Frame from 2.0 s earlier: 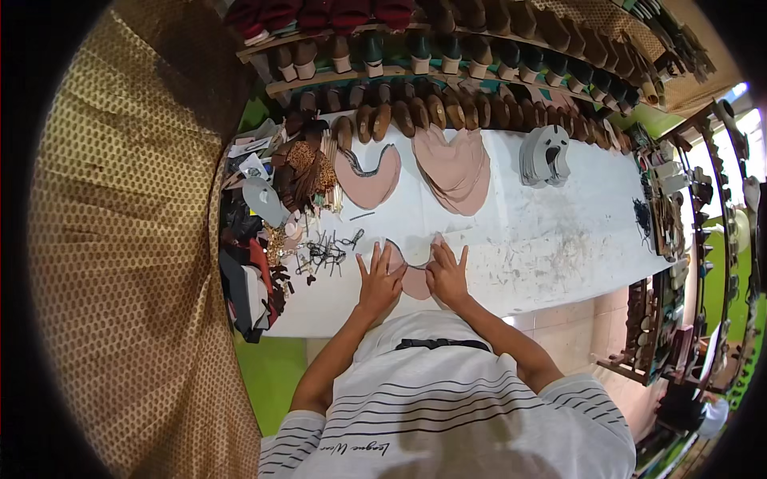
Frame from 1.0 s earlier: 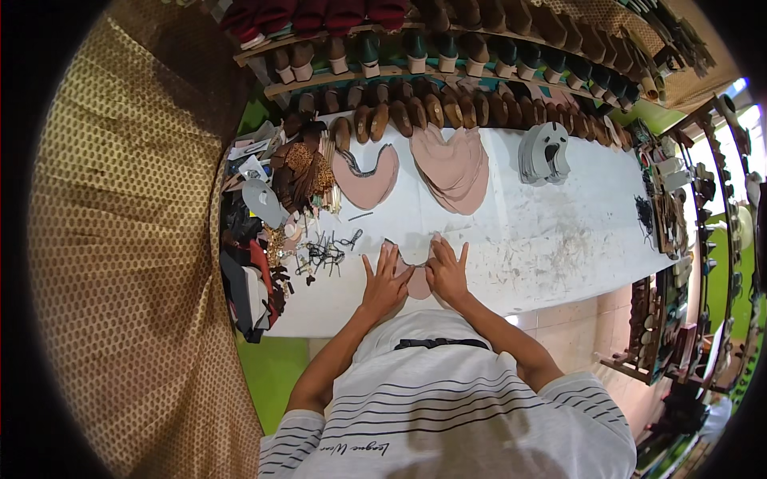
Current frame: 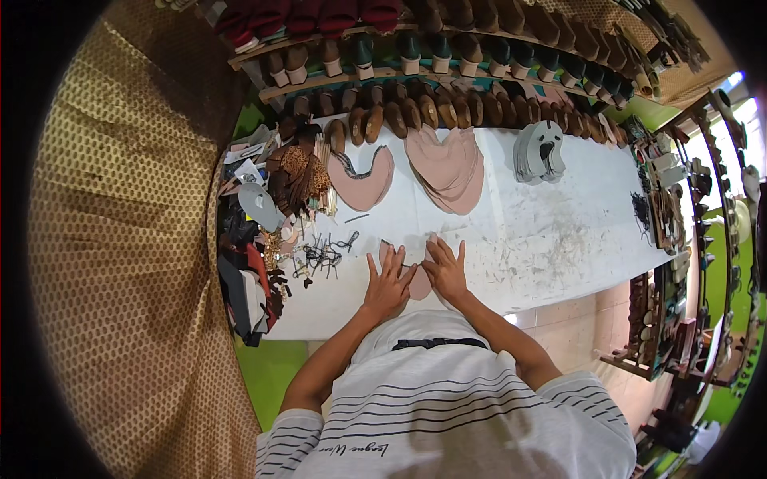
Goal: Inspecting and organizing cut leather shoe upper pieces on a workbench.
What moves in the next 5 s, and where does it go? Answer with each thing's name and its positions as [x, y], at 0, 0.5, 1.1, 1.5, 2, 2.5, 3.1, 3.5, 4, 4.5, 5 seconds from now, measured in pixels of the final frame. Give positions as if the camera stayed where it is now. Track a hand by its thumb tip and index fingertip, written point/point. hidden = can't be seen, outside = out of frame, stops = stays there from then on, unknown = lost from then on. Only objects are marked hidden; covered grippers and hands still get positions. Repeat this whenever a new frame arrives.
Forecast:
thin black tape strip: [412, 266] [420, 263] [421, 262] [419, 264] [419, 265] [420, 264] [421, 263] [425, 254] [424, 252] stops
left hand: [408, 285]/[417, 265] [407, 285]/[417, 263] [409, 281]/[418, 261] [410, 285]/[420, 266] [412, 283]/[421, 266] [414, 284]/[424, 263] [416, 284]/[423, 264] [421, 279]/[427, 261] [421, 275]/[427, 255] stops
right hand: [427, 269]/[427, 265] [452, 278]/[453, 269] [457, 258]/[456, 256] [444, 241]/[445, 238] [439, 238]/[442, 235] [437, 238]/[439, 235] stops

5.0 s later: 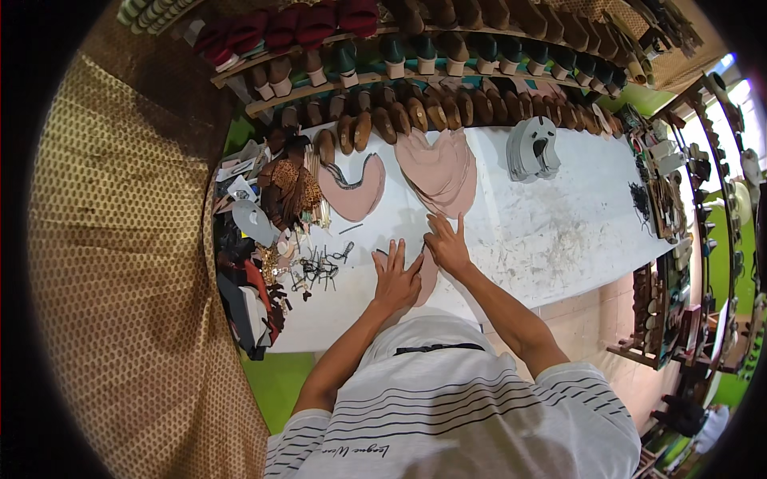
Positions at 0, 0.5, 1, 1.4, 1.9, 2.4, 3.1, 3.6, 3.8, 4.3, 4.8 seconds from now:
pink U-shaped leather upper: [427, 284] [427, 285] [427, 286] [428, 286] [427, 285] [426, 286] [424, 287] [412, 288] [412, 287] [393, 255] [355, 203]
thin black tape strip: [422, 253] [422, 252] [423, 248] [424, 247] [424, 247] [425, 245] [424, 245] [407, 274] [408, 273] [388, 242] [351, 187]
right hand: [431, 243]/[429, 239] [430, 243]/[428, 239] [429, 243]/[429, 239] [429, 244]/[430, 239] [429, 242]/[432, 241] [437, 244]/[434, 235] [436, 247]/[434, 233] [436, 261]/[441, 257] [438, 260]/[442, 260] [425, 232]/[428, 234] [384, 175]/[390, 172]

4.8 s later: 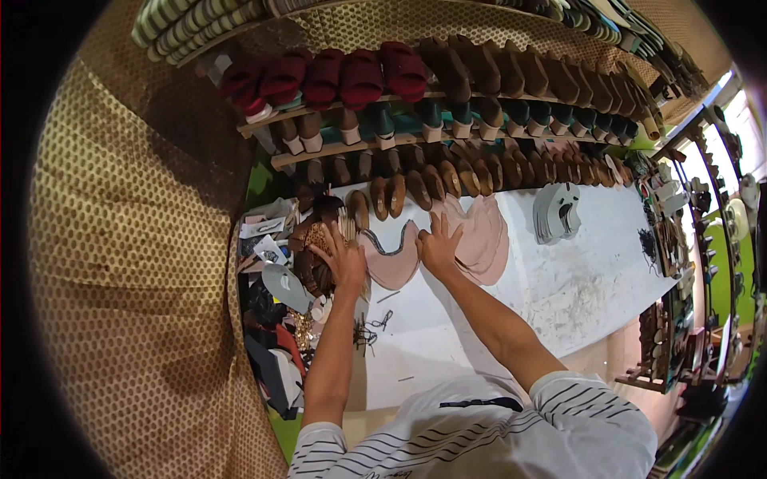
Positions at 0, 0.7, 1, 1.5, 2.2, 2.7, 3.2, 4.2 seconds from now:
pink U-shaped leather upper: [476, 239] [469, 236] [475, 233] [481, 224] [490, 295] [489, 293] [470, 348] [464, 356]
left hand: [360, 248]/[353, 248] [452, 271]/[449, 263] [462, 278]/[464, 263] [459, 265]/[461, 245] [447, 300]/[453, 281] [455, 299]/[455, 298] [450, 351]/[447, 349] [363, 320]/[361, 316]
right hand: [418, 240]/[422, 237] [469, 266]/[471, 257] [476, 251]/[476, 248] [485, 227]/[486, 223] [473, 297]/[473, 294] [483, 304]/[479, 294] [468, 340]/[457, 329] [459, 347]/[462, 317]

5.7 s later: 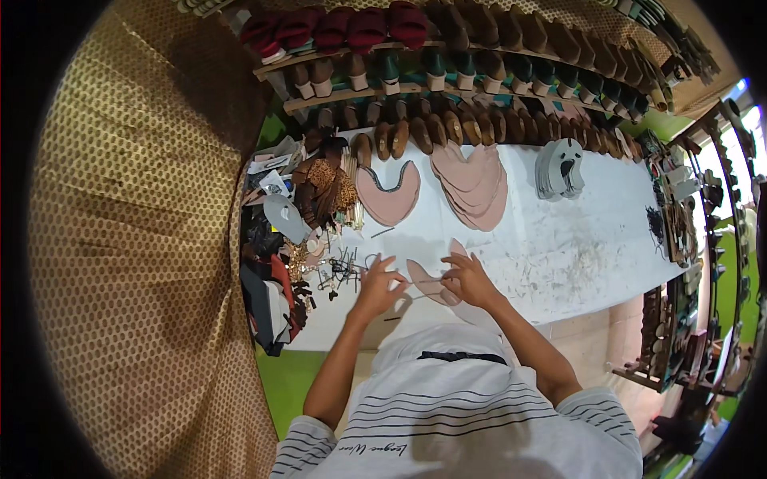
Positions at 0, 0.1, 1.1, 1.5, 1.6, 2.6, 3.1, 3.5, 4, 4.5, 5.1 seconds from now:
pink U-shaped leather upper: [440, 290] [440, 290] [440, 290] [450, 255] [448, 255] [456, 257] [442, 284] [439, 284] [433, 281] stops
thin black tape strip: [425, 281] [438, 292] [415, 273] [409, 264] [410, 264] [411, 262] [418, 265] stops
left hand: [405, 287]/[404, 285] [423, 298]/[418, 296] [413, 277]/[411, 275] [407, 281]/[405, 267] [410, 285]/[408, 268] [404, 282]/[409, 262] [403, 283]/[406, 262] [408, 281]/[411, 259] [411, 282]/[413, 262] [411, 280]/[416, 261] [413, 284]/[418, 265]
right hand: [444, 285]/[445, 282] [459, 295]/[460, 291] [420, 278]/[418, 272] [415, 267]/[413, 263] [414, 268]/[413, 263] [417, 266]/[417, 262] [432, 274]/[433, 272] stops

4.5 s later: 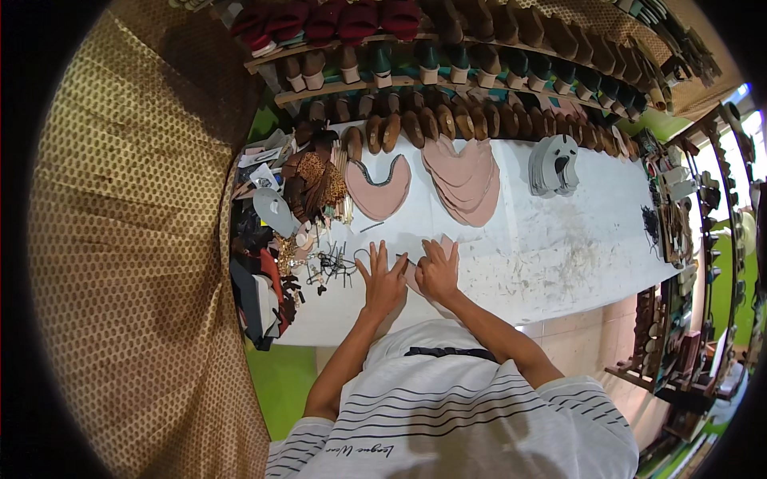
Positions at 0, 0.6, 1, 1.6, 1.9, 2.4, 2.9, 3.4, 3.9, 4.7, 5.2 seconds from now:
pink U-shaped leather upper: [415, 279] [413, 280] [418, 281] [423, 286] [423, 286] [421, 286] [422, 286] [424, 288] [425, 288] [435, 286] [437, 285]
thin black tape strip: [411, 262] [410, 263] [411, 262] [420, 271] [419, 272] [418, 273] [420, 273] [421, 272] [420, 272] [431, 278] [432, 279]
left hand: [401, 276]/[407, 256] [403, 279]/[408, 260] [402, 276]/[408, 261] [409, 283]/[417, 267] [409, 286]/[416, 267] [409, 286]/[415, 267] [412, 288]/[415, 266] [413, 294]/[421, 273] [413, 293]/[421, 273] [417, 294]/[428, 275] [418, 294]/[429, 274]
right hand: [420, 269]/[423, 264] [418, 269]/[422, 266] [420, 271]/[421, 268] [428, 283]/[432, 280] [430, 278]/[433, 276] [428, 281]/[431, 278] [429, 281]/[433, 278] [431, 278]/[435, 277] [431, 275]/[435, 274] [449, 298]/[450, 294] [450, 297]/[449, 294]

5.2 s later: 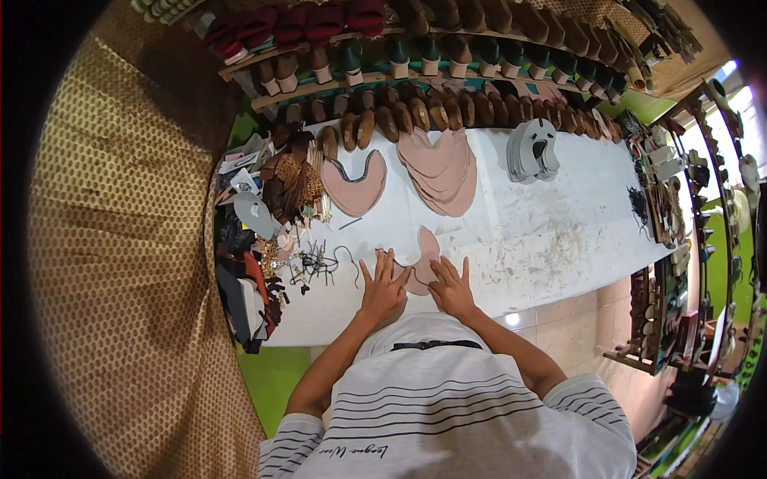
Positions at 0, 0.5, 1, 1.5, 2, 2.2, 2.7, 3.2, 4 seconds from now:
thin black tape strip: [415, 272] [415, 264] [415, 263] [416, 264] [416, 263] [416, 263] [416, 262] [420, 259] [421, 258]
right hand: [434, 290]/[433, 286] [440, 256]/[439, 255] [439, 253]/[437, 251] [436, 252]/[435, 249] [434, 248]/[432, 247] stops

